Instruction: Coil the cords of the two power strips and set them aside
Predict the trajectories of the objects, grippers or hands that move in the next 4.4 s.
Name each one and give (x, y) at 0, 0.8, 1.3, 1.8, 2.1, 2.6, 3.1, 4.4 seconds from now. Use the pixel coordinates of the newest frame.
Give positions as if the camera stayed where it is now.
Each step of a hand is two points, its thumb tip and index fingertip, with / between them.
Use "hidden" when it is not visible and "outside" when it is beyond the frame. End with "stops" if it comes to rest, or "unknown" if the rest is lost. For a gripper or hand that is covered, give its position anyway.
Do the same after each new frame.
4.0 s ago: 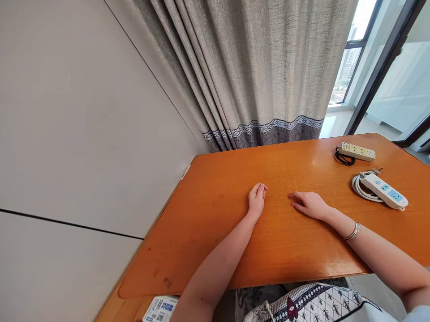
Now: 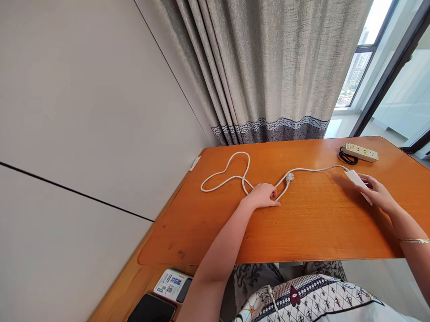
white power strip with blue sockets and white cord: (359, 184) (381, 185) (393, 182) (376, 176) stops
cream power strip with black cord: (361, 152) (361, 152) (361, 152) (361, 152) (361, 152) (332, 158) (294, 166) (378, 180)
left hand: (278, 203)/(274, 199) (202, 165)/(200, 165) (239, 169)/(239, 164) (238, 172)/(239, 173) (239, 172)/(240, 170) (267, 175)/(268, 170) (274, 176)/(272, 174) (214, 163)/(213, 167)
right hand: (354, 185)/(355, 177) (376, 190)/(376, 178) (370, 181)/(368, 171) (358, 162)/(357, 160) (341, 161)/(343, 161) (310, 153)/(308, 157) (291, 174)/(288, 160) (374, 185)/(378, 173)

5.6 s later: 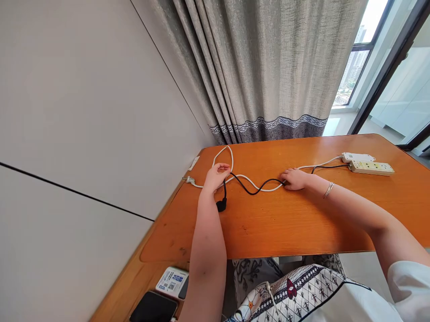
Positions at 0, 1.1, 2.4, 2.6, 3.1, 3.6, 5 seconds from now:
white power strip with blue sockets and white cord: (358, 158) (276, 182) (277, 193) (273, 190) (264, 179) hidden (272, 192)
cream power strip with black cord: (372, 167) (309, 185) (280, 219) (269, 219) (250, 214) (266, 232) (267, 229)
left hand: (233, 169)/(229, 167) (263, 165)/(269, 166) (261, 172)/(259, 180) (250, 163)/(250, 172) (243, 155)/(245, 162) (259, 161)/(267, 179) (269, 177)/(266, 182)
right hand: (286, 188)/(282, 182) (262, 31)/(264, 51) (334, 90)/(337, 97) (328, 120)/(330, 129) (321, 171)/(310, 172) (265, 188)/(271, 189) (270, 179)/(265, 159)

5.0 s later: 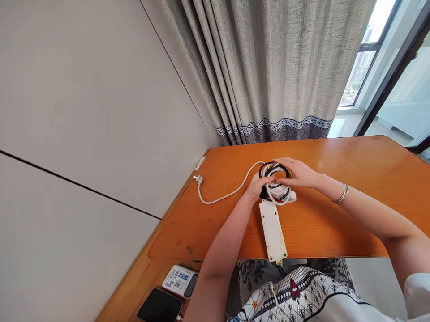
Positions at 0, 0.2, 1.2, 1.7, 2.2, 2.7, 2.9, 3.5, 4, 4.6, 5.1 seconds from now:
white power strip with blue sockets and white cord: (285, 194) (285, 193) (293, 200) (291, 201) (292, 194) (289, 195) (286, 204) (281, 202) (254, 185) (247, 179) (246, 178)
cream power strip with black cord: (273, 231) (273, 231) (274, 231) (272, 231) (273, 231) (272, 231) (267, 230) (261, 227) (236, 198) (231, 196) (218, 198)
left hand: (275, 179)/(271, 183) (277, 182)/(275, 181) (280, 183)/(281, 182) (279, 182)/(282, 181) (280, 181)/(277, 187) (265, 173)/(269, 177) (261, 167)/(266, 171) (259, 167)/(260, 168) (243, 162)/(240, 159) (250, 178)/(234, 164) (253, 180)/(236, 164)
right hand: (275, 180)/(270, 161) (281, 171)/(274, 161) (280, 172)/(280, 160) (277, 175)/(278, 164) (281, 167)/(275, 164) (273, 170)/(269, 168) (273, 175)/(265, 178) (264, 195)/(266, 163) (241, 167)/(259, 153) (263, 167)/(268, 158) (254, 175)/(257, 161)

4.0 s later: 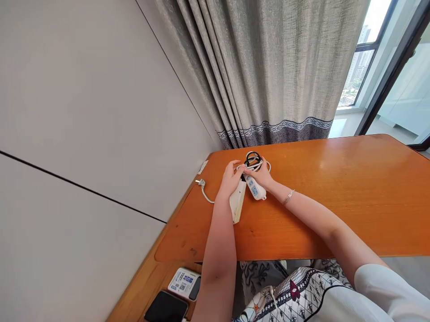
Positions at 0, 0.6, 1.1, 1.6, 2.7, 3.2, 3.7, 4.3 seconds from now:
white power strip with blue sockets and white cord: (255, 187) (248, 181) (247, 180) (230, 177) (223, 178) stops
cream power strip with black cord: (237, 200) (233, 198) (220, 200) (211, 194) (204, 190) stops
left hand: (243, 165)/(241, 162) (251, 180)/(235, 167) (254, 182)/(237, 167) (240, 182)/(232, 170) (261, 181)/(264, 179) stops
right hand: (242, 170)/(259, 155) (263, 169)/(268, 160) (255, 177)/(257, 164) (254, 178)/(252, 167) unknown

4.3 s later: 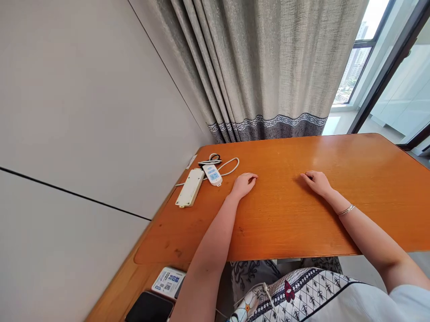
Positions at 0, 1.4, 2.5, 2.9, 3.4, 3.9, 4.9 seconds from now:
white power strip with blue sockets and white cord: (212, 174) (212, 174) (217, 180) (241, 175) (280, 192) (272, 199) (278, 192)
cream power strip with black cord: (190, 188) (190, 188) (189, 188) (217, 176) (250, 182) (248, 184) (262, 183)
left hand: (254, 179)/(258, 178) (254, 180)/(259, 177) (217, 164)/(217, 159) (242, 156)/(245, 150) (283, 166)/(287, 157) (282, 167)/(288, 158) (285, 173)/(283, 166)
right hand: (301, 175)/(310, 183) (296, 180)/(304, 188) (295, 182)/(299, 188) (294, 181)/(297, 185) (295, 162)/(286, 149) (290, 165)/(285, 161) (299, 152)/(298, 152)

